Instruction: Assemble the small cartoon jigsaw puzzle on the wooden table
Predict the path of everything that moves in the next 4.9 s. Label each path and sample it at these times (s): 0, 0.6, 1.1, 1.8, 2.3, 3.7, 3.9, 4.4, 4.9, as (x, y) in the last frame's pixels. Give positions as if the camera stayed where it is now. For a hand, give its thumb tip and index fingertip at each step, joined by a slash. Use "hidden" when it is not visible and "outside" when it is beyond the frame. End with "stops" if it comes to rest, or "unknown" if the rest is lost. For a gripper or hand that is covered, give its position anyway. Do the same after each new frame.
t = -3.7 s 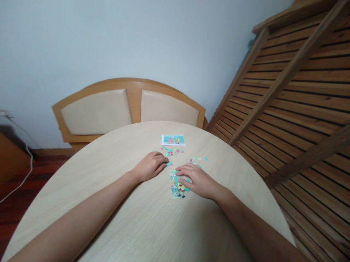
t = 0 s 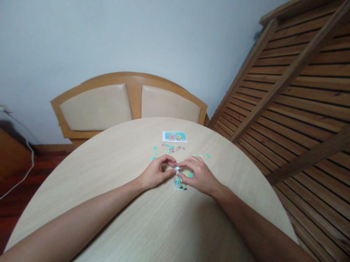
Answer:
teal puzzle piece: (177, 168) (178, 169) (177, 174) (177, 175) stops
left hand: (178, 171)/(176, 164) (179, 175)/(177, 174) (177, 177)/(178, 177) (175, 178)/(177, 179) (176, 181)/(179, 181) (172, 178)/(180, 177) (168, 175)/(177, 174) (163, 162)/(165, 158) (173, 173)/(179, 168)
right hand: (180, 174)/(177, 167) (179, 174)/(176, 169) (182, 175)/(179, 176) (181, 176)/(178, 177) (207, 155)/(202, 153) (198, 161)/(198, 160) (198, 163)/(198, 161) (199, 161)/(197, 159) (189, 165)/(186, 158)

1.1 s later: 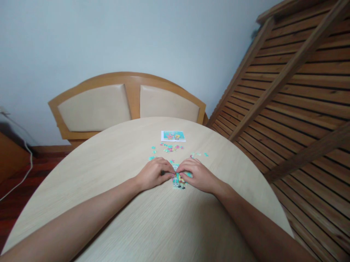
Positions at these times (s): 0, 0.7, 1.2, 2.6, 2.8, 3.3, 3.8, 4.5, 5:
pink and teal puzzle piece: (172, 162) (172, 162) (172, 162) (172, 162) (172, 162) (172, 162) (172, 161) (170, 163) (173, 171)
left hand: (175, 176)/(176, 176) (173, 177)/(175, 178) (174, 180)/(178, 179) (170, 177)/(178, 176) (166, 174)/(175, 173) (161, 161)/(164, 157) (171, 172)/(177, 167) (167, 168)/(174, 164) (173, 174)/(174, 173)
right hand: (180, 174)/(177, 175) (179, 175)/(177, 176) (206, 154)/(200, 152) (196, 160)/(196, 159) (196, 162)/(197, 160) (197, 159)/(196, 158) (187, 164)/(185, 158) (180, 180)/(175, 171) (183, 178)/(178, 168)

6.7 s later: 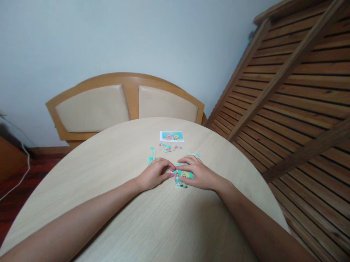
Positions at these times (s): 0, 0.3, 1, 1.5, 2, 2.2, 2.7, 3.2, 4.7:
pink puzzle piece: (168, 151) (168, 151) (168, 151) (168, 151) (168, 157) (168, 160) (168, 167) (170, 169) (172, 175)
left hand: (173, 174)/(174, 171) (174, 175)/(175, 177) (170, 169)/(172, 157) (169, 166)/(170, 156) (172, 170)/(175, 160) (169, 169)/(172, 165) (169, 168)/(171, 163) (168, 168)/(171, 165) (171, 174)/(175, 178)

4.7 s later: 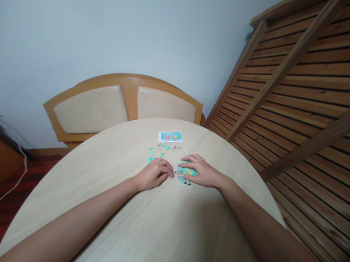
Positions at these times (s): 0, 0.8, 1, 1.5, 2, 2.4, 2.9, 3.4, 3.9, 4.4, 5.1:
left hand: (170, 174)/(175, 178) (172, 177)/(172, 169) (171, 175)/(172, 170) (171, 174)/(171, 168) (169, 173)/(171, 168) (173, 176)/(175, 172) (176, 179)/(175, 174) (177, 181)/(176, 178) (176, 181)/(176, 181) (163, 162)/(166, 155) (161, 170)/(163, 167)

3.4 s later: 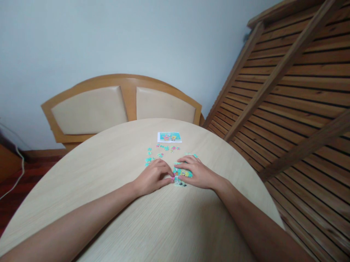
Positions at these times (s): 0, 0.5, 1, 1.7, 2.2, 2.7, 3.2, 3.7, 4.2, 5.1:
teal and pink patterned puzzle piece: (160, 156) (160, 156) (161, 157) (163, 160) (162, 168) (165, 168) (166, 170) (165, 169) (168, 171) (169, 172)
left hand: (176, 181)/(174, 178) (174, 182)/(175, 182) (162, 163)/(165, 156) (159, 171)/(161, 167) (163, 173)/(169, 165) (166, 172)/(169, 166) (164, 168)/(170, 168) (165, 171)/(168, 164) (168, 172)/(170, 170) (169, 171)/(171, 164)

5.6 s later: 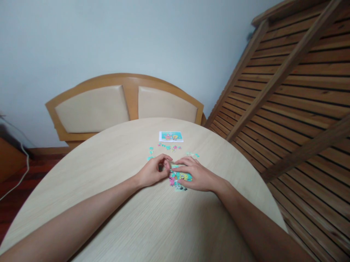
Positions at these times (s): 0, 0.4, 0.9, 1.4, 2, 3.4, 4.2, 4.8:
pink puzzle piece: (176, 147) (176, 147) (176, 147) (176, 147) (174, 147) (170, 180) stops
left hand: (170, 170)/(172, 163) (170, 172)/(172, 164) (169, 171)/(172, 165) (169, 172)/(171, 167) (166, 166)/(169, 164) (160, 185)/(172, 179) (162, 188)/(172, 181) (167, 187)/(170, 186)
right hand: (178, 183)/(171, 171) (178, 182)/(170, 171) (178, 182)/(171, 171) (178, 182)/(171, 170) (176, 147)/(176, 145) (172, 183)/(170, 184) (170, 190)/(170, 185) (174, 193)/(172, 187)

